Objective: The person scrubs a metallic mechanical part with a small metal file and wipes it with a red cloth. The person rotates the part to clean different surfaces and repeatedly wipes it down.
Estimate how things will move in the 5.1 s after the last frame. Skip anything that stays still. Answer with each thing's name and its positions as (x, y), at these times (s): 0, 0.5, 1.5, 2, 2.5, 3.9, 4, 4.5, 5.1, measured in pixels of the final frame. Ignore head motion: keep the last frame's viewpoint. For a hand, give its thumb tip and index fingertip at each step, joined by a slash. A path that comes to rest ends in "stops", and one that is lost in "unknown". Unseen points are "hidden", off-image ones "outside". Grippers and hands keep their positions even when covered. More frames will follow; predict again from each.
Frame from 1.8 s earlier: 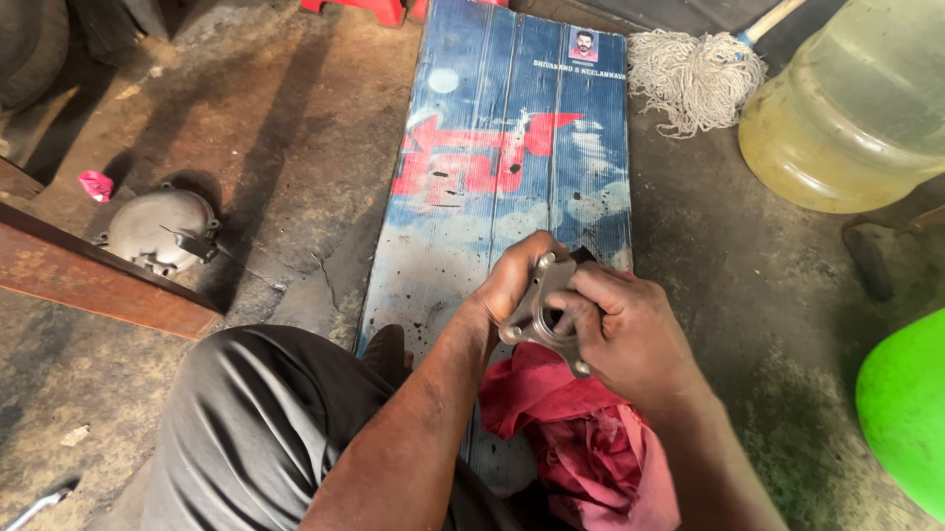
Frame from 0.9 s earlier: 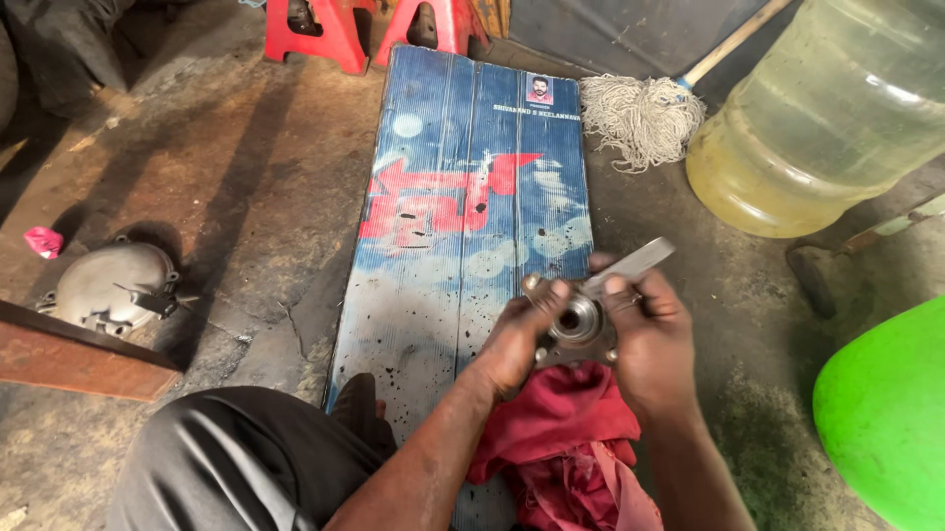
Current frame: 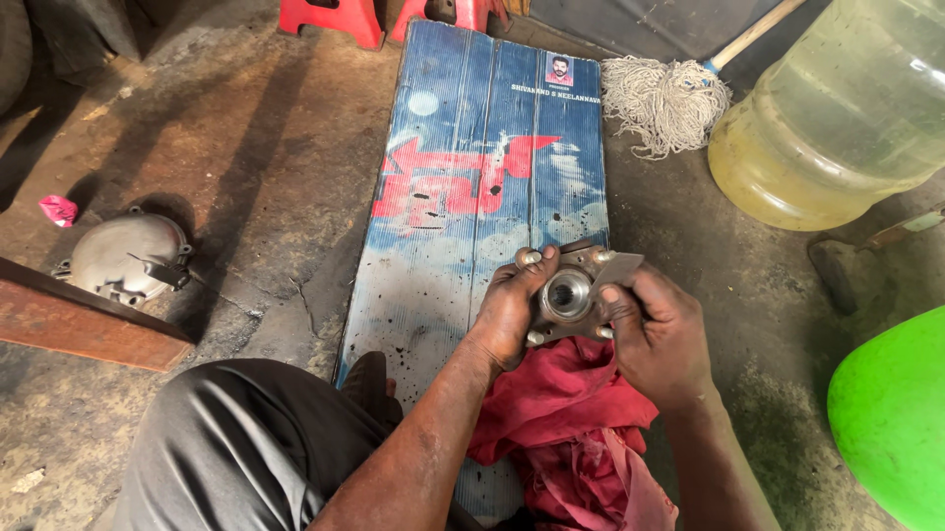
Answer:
metal wheel hub with four studs: (567, 295) (564, 294) (558, 289) (561, 285) (541, 268) (507, 267) (512, 267) (506, 266) (522, 261)
small flat metal file: (616, 273) (630, 270) (629, 266) (685, 251) (595, 303) (540, 299) (555, 284) (539, 298) (555, 289)
left hand: (550, 248)/(581, 261) (549, 244)/(576, 260) (540, 242)/(568, 258) (521, 236)/(581, 239) (473, 231)/(546, 223) (454, 257)/(491, 224) (456, 257)/(494, 235) (458, 255)/(495, 224) (464, 243)/(504, 231)
right hand: (610, 290)/(603, 275) (615, 285)/(607, 290) (614, 281)/(611, 286) (662, 268)/(663, 258) (610, 318)/(606, 320) (542, 303)/(541, 307) (553, 299)/(553, 308) (546, 306)/(548, 309) (559, 306)/(564, 314)

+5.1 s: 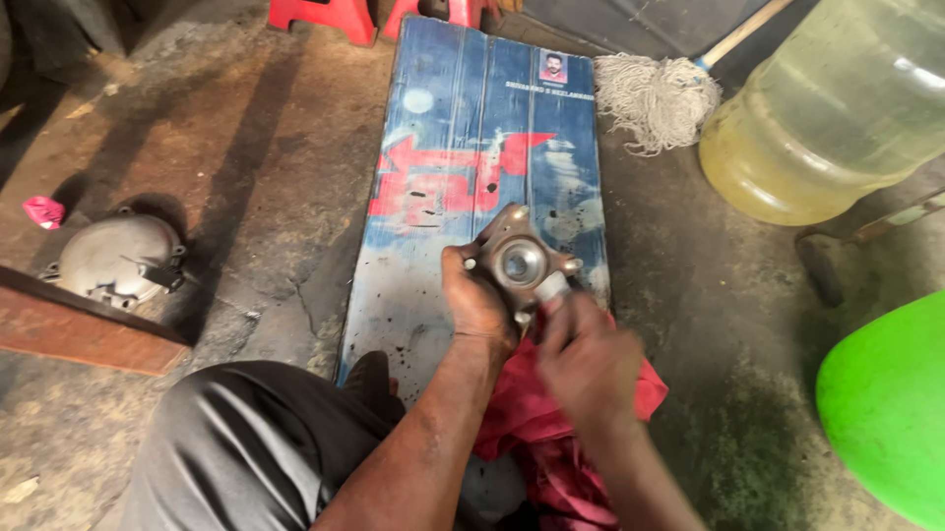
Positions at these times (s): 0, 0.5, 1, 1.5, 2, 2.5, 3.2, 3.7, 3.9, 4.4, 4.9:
metal wheel hub with four studs: (520, 263) (523, 270) (516, 273) (528, 272) (542, 262) (531, 273) (518, 279) (533, 267) (538, 272) (551, 278) (548, 273)
small flat metal file: (554, 291) (553, 304) (543, 337) (605, 306) (623, 321) (549, 335) (533, 334) (572, 337) (546, 324) (569, 339) (565, 323)
left hand: (462, 245)/(501, 233) (469, 248)/(504, 234) (472, 246)/(515, 225) (481, 240)/(526, 235) (487, 232)/(529, 235) (481, 247)/(534, 211) (474, 256)/(523, 219) (477, 230)/(539, 203) (475, 224)/(548, 204) (489, 223)/(573, 216) (482, 225)/(560, 201)
right hand: (557, 307)/(562, 314) (557, 330)/(561, 328) (534, 324)/(542, 322) (569, 313)/(574, 315) (583, 325)/(590, 339) (550, 337)/(558, 332) (537, 333)/(549, 344) (582, 352)/(578, 330) (571, 354)/(557, 319) (556, 358)/(539, 308) (548, 346)/(553, 297)

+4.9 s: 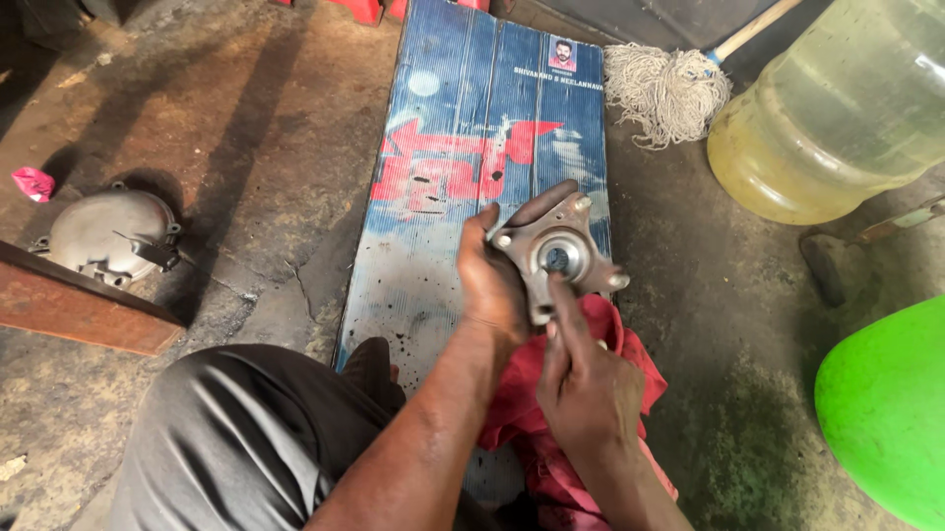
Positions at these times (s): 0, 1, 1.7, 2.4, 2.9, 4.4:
metal wheel hub with four studs: (558, 258) (533, 245) (523, 236) (522, 244) (521, 245) (651, 358)
small flat metal file: (574, 309) (568, 276) (551, 275) (561, 275) (561, 271) (701, 272)
left hand: (492, 206)/(573, 184) (460, 236)/(493, 213) (454, 228)/(490, 200) (455, 231)/(483, 201) (456, 230)/(491, 206) (642, 348)/(658, 303)
right hand: (555, 331)/(562, 282) (553, 321)/(594, 267) (542, 328)/(571, 278) (549, 326)/(593, 268) (542, 328)/(588, 282) (714, 298)/(696, 299)

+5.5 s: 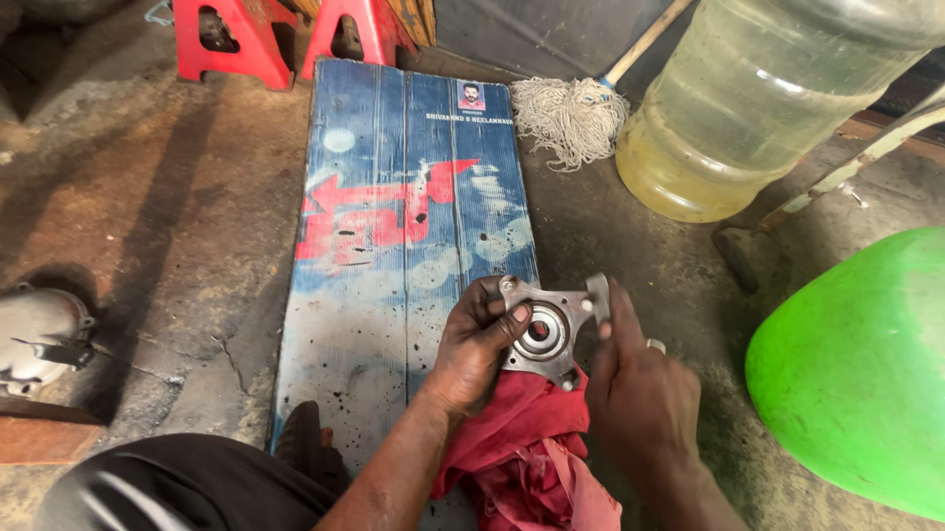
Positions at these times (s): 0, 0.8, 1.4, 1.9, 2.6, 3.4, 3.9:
metal wheel hub with four studs: (540, 330) (529, 342) (546, 359) (547, 349) (528, 332) (516, 318) (525, 329)
small flat metal file: (600, 301) (575, 305) (604, 326) (602, 321) (593, 290) (567, 332) (590, 318)
left hand: (524, 309)/(521, 285) (538, 324)/(519, 307) (562, 370)/(554, 320) (562, 354)/(547, 310) (541, 326)/(518, 290) (523, 305)/(500, 279) (509, 292)/(506, 288)
right hand: (605, 333)/(617, 280) (587, 319)/(583, 271) (632, 367)/(578, 326) (642, 344)/(591, 317) (596, 318)/(599, 292) (577, 352)/(564, 331) (581, 337)/(576, 325)

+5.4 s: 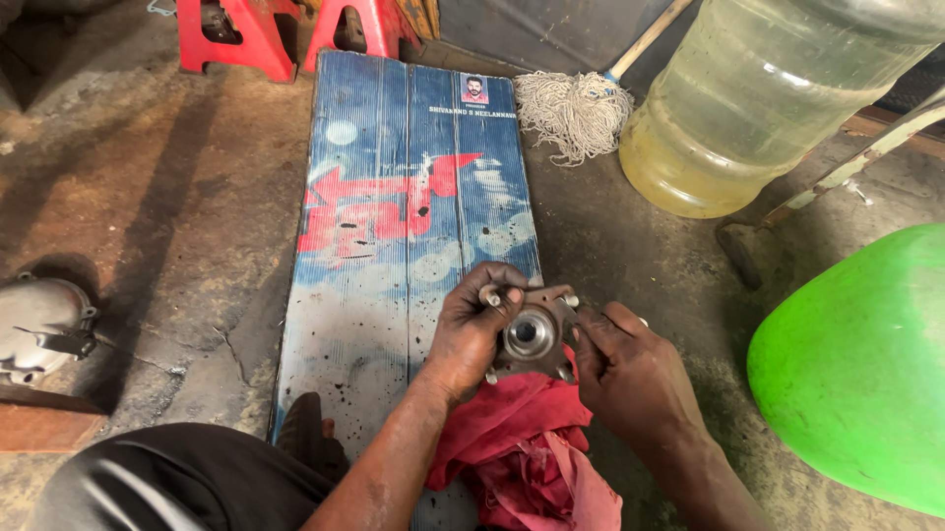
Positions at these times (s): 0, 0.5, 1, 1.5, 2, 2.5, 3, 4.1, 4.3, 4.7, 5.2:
metal wheel hub with four studs: (529, 333) (512, 350) (510, 351) (509, 347) (508, 348) (509, 351) (508, 352) (507, 352) (507, 351) (508, 352) (503, 343)
small flat metal file: (598, 317) (558, 336) (558, 344) (569, 342) (571, 340) (542, 345) (545, 339) (541, 354) hidden hidden hidden
left hand: (519, 289)/(522, 287) (496, 303)/(507, 309) (483, 310)/(501, 311) (482, 311)/(494, 319) (485, 310)/(500, 318) (488, 312)/(501, 319) (489, 311)/(502, 318) (485, 307)/(500, 313) (484, 310)/(499, 316) (486, 307)/(503, 312) (477, 301)/(497, 298)
right hand: (587, 342)/(582, 322) (570, 342)/(572, 336) (554, 359)/(552, 345) (557, 356)/(564, 352) (547, 358)/(553, 359) (548, 356)/(554, 358) (547, 355)/(557, 357) (544, 364)/(555, 369) (553, 374)/(554, 377) (551, 370)/(553, 373) (563, 356)/(568, 361)

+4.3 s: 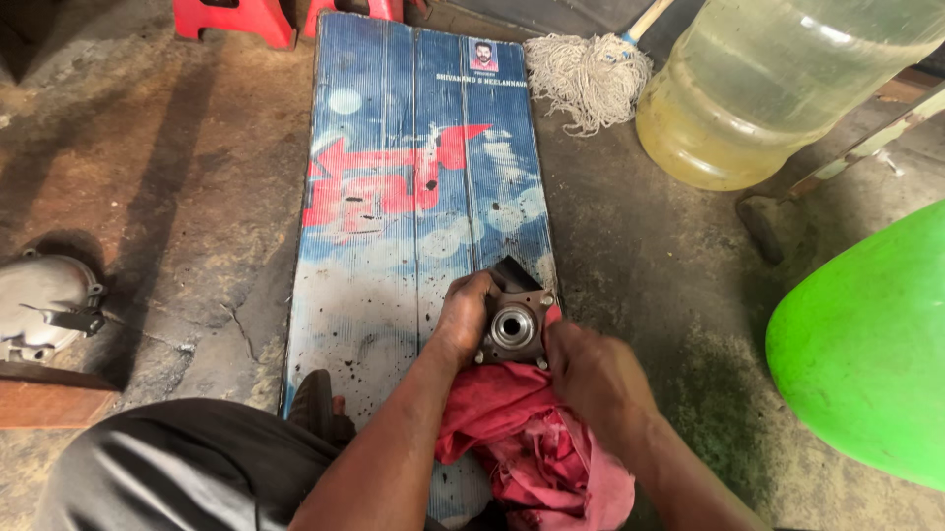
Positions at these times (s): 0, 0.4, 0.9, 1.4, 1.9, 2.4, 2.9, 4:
metal wheel hub with four studs: (514, 327) (515, 329) (510, 320) (501, 266) (522, 289) (517, 284) (511, 284) (527, 279)
small flat metal file: hidden hidden hidden hidden (551, 336) (662, 296) (620, 314) hidden
red cloth: (529, 437) (529, 437) (529, 437) (528, 376) (537, 371) (565, 365) (549, 364) (547, 387)
left hand: (491, 286)/(505, 292) (492, 283)/(510, 288) (483, 277)/(504, 274) (461, 241)/(488, 220) (510, 273)/(532, 251) (472, 261)/(492, 225) (462, 263)/(479, 231) (475, 269)/(492, 244)
right hand: (561, 350)/(562, 353) (559, 347)/(561, 350) (571, 333)/(576, 338) (581, 325)/(581, 315) (539, 338)/(541, 297) (635, 290)/(637, 299) (599, 302)/(608, 319) (571, 303)/(557, 300)

